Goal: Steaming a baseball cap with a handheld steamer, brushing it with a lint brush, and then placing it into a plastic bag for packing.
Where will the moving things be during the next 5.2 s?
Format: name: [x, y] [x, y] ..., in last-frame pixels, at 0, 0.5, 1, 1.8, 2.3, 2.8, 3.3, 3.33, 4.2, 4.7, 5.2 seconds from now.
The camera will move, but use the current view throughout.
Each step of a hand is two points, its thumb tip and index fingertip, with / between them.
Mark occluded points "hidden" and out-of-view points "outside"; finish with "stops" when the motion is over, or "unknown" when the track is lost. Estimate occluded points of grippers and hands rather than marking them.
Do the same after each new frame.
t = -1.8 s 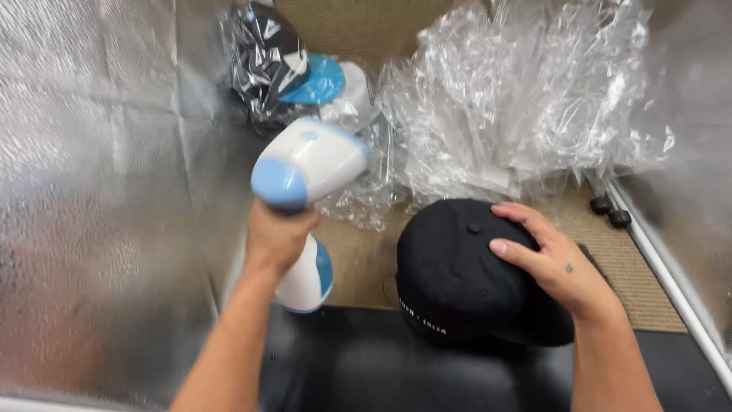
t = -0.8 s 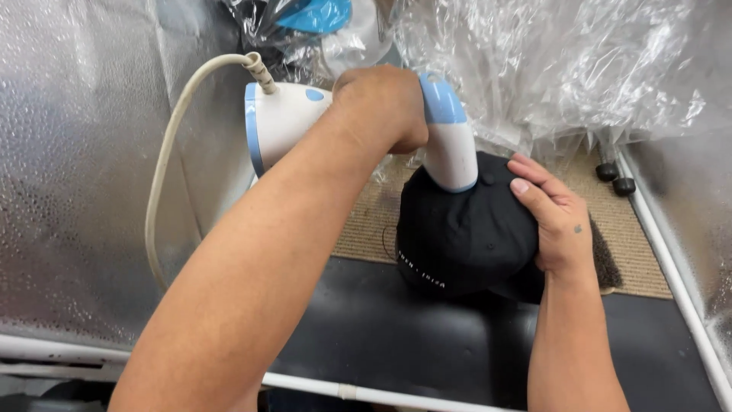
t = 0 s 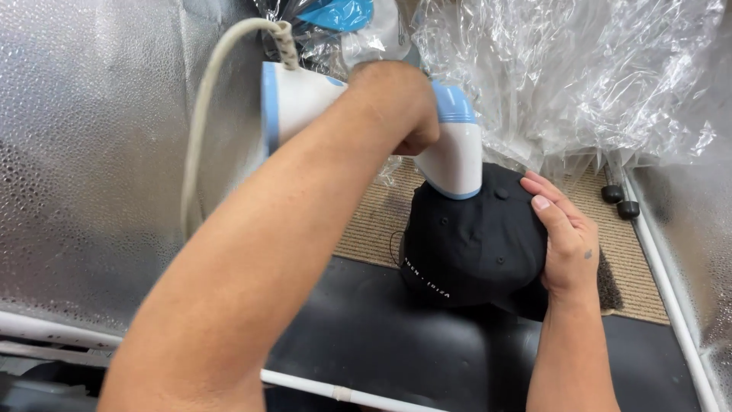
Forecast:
white and blue handheld steamer: [372, 117] [386, 125] [347, 138] [398, 211] [375, 212] [379, 222] [375, 227] [384, 228] [354, 236] [340, 258] [343, 297]
black baseball cap: [477, 237] [476, 239] [475, 236] [503, 241] [502, 240] [504, 239] [503, 239] [503, 240] [491, 237] [483, 237] [483, 235]
left hand: [388, 140]/[396, 135] [407, 137]/[412, 132] [371, 159]/[374, 146] [474, 203]/[471, 201] [441, 210]/[446, 204] [441, 212]/[450, 211] [447, 212]/[452, 212] [458, 214]/[461, 212] [392, 253]/[394, 212] [342, 258]/[354, 250] [357, 304]/[371, 266]

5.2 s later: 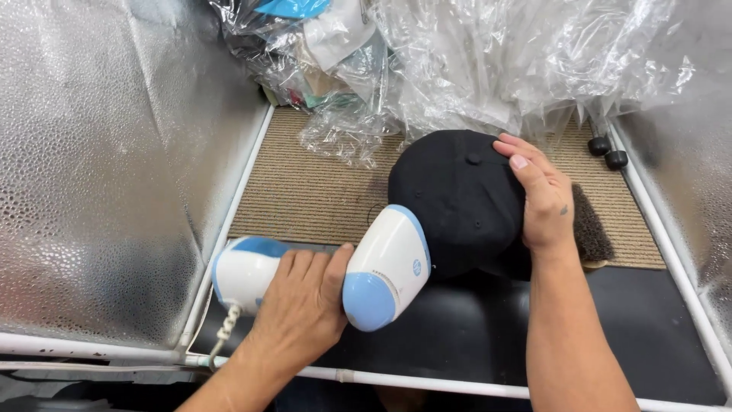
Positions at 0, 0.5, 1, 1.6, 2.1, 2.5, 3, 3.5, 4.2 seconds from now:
white and blue handheld steamer: [326, 280] [390, 327] [421, 327] [309, 263] [320, 278] [386, 309] [356, 306] [325, 197] [342, 188]
left hand: [341, 286]/[349, 247] [417, 319]/[434, 283] [448, 321]/[465, 286] [315, 288]/[329, 246] [334, 291]/[342, 262] [411, 306]/[420, 289] [380, 342]/[375, 283] [364, 194]/[362, 159] [405, 177]/[386, 153]

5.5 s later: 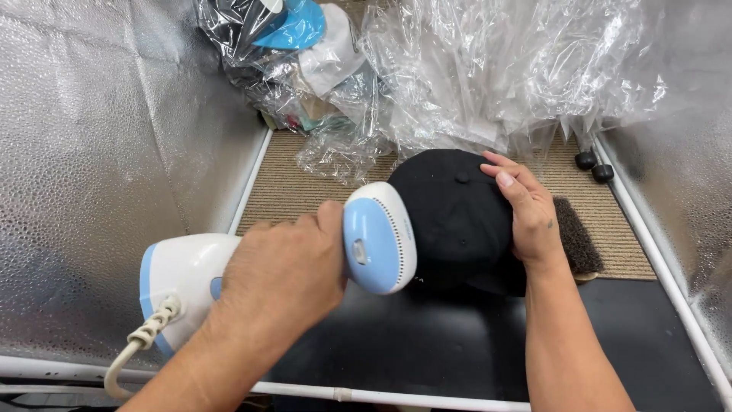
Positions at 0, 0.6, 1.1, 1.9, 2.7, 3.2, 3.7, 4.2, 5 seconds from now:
white and blue handheld steamer: [284, 269] [357, 264] [297, 205] [324, 147] [333, 139] [301, 162] [325, 195] [393, 228] [327, 266]
left hand: [330, 253]/[323, 234] [415, 234]/[417, 228] [330, 205]/[325, 170] [342, 165]/[338, 145] [365, 158]/[368, 142] [326, 177]/[322, 162] [373, 189]/[366, 176] [444, 212]/[448, 206] [336, 263]/[337, 253]
right hand: [502, 178]/[482, 172] [502, 181]/[484, 173] [496, 186]/[484, 171] [495, 183]/[485, 168] [496, 190]/[484, 173] [494, 190]/[484, 171] [496, 186]/[485, 167] [501, 188]/[487, 174] [504, 183]/[491, 166]

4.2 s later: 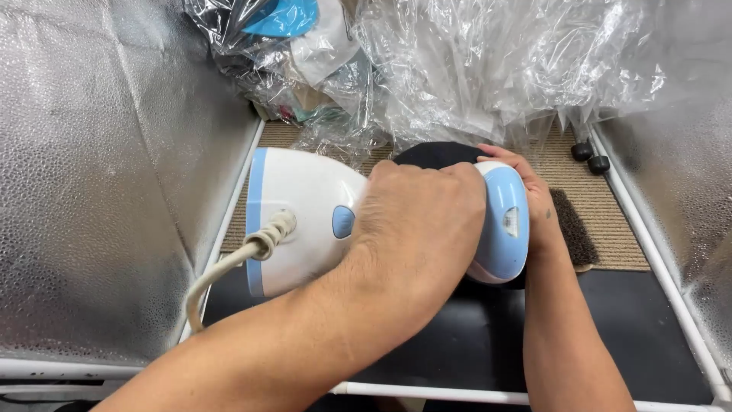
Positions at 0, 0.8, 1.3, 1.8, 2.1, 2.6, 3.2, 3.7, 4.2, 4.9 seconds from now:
white and blue handheld steamer: [387, 223] [320, 261] [378, 303] [345, 210] [364, 271] [306, 272] [336, 231] [316, 211] [321, 187] [305, 187]
black baseball cap: [457, 214] [450, 213] [447, 213] [449, 215] [461, 230] [466, 232] [465, 231] [459, 230] stops
left hand: [439, 207]/[443, 201] [329, 258]/[330, 248] [396, 292]/[402, 289] [356, 191]/[363, 180] [377, 250]/[383, 239] [327, 285]/[297, 221] [380, 223]/[385, 201] [353, 208]/[365, 193] [361, 183]/[363, 184] [349, 195]/[341, 180]
right hand: [497, 181]/[483, 167] [499, 176]/[487, 159] [497, 179]/[484, 162] [507, 221]/[526, 186] [515, 200]/[521, 167] [484, 163]/[471, 149] [475, 180]/[464, 160] stops

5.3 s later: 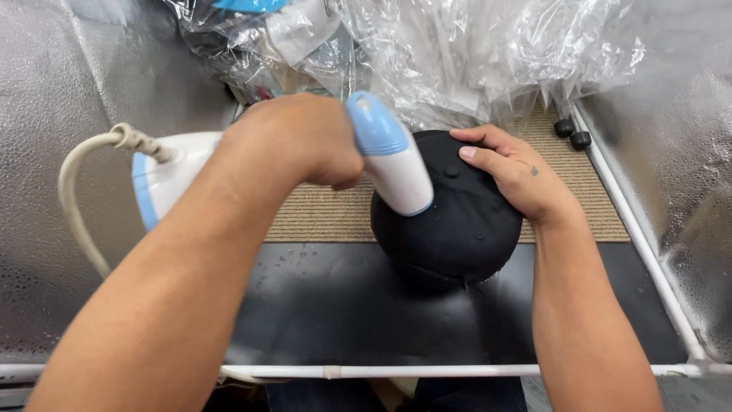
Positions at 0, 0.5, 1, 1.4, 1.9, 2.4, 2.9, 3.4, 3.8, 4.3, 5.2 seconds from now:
white and blue handheld steamer: [286, 166] [312, 168] [307, 297] [340, 312] [332, 303] [309, 275] [312, 220] [308, 213] [352, 219] [404, 211] [344, 315]
left hand: [341, 177]/[333, 158] [349, 165]/[352, 164] [349, 267]/[342, 259] [371, 305]/[365, 303] [361, 298]/[358, 297] [339, 256]/[336, 260] [343, 200]/[339, 198] [328, 210]/[314, 174] [410, 220]/[421, 199] [476, 250]/[480, 233] [373, 308]/[367, 312]

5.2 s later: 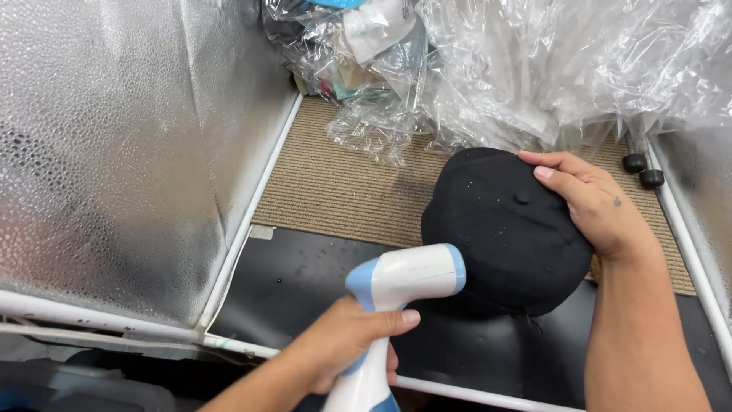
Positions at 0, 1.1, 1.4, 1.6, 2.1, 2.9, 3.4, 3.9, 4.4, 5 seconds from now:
white and blue handheld steamer: [383, 320] [389, 220] [458, 223] [457, 222] [409, 231] [381, 303] [348, 269] [344, 252] [341, 295] [331, 287]
black baseball cap: [507, 231] [516, 233] [514, 234] [516, 236] [513, 234] [506, 233] [510, 231] [506, 233] [495, 234] [495, 202]
left hand: [415, 319]/[405, 321] [453, 225]/[465, 207] [541, 242]/[546, 256] [547, 271]/[546, 270] [463, 246]/[478, 219] [409, 317]/[397, 321] [385, 253]/[375, 258] [380, 241]/[372, 238] [363, 321]/[345, 341] [358, 293]/[337, 309]
right hand: [540, 174]/[518, 158] [540, 176]/[518, 162] [542, 170]/[518, 161] [544, 169]/[520, 159] [545, 171]/[520, 161] [544, 175]/[524, 161] [540, 175]/[518, 161] [536, 176]/[516, 162] [536, 193]/[526, 170] [537, 274]/[530, 263]

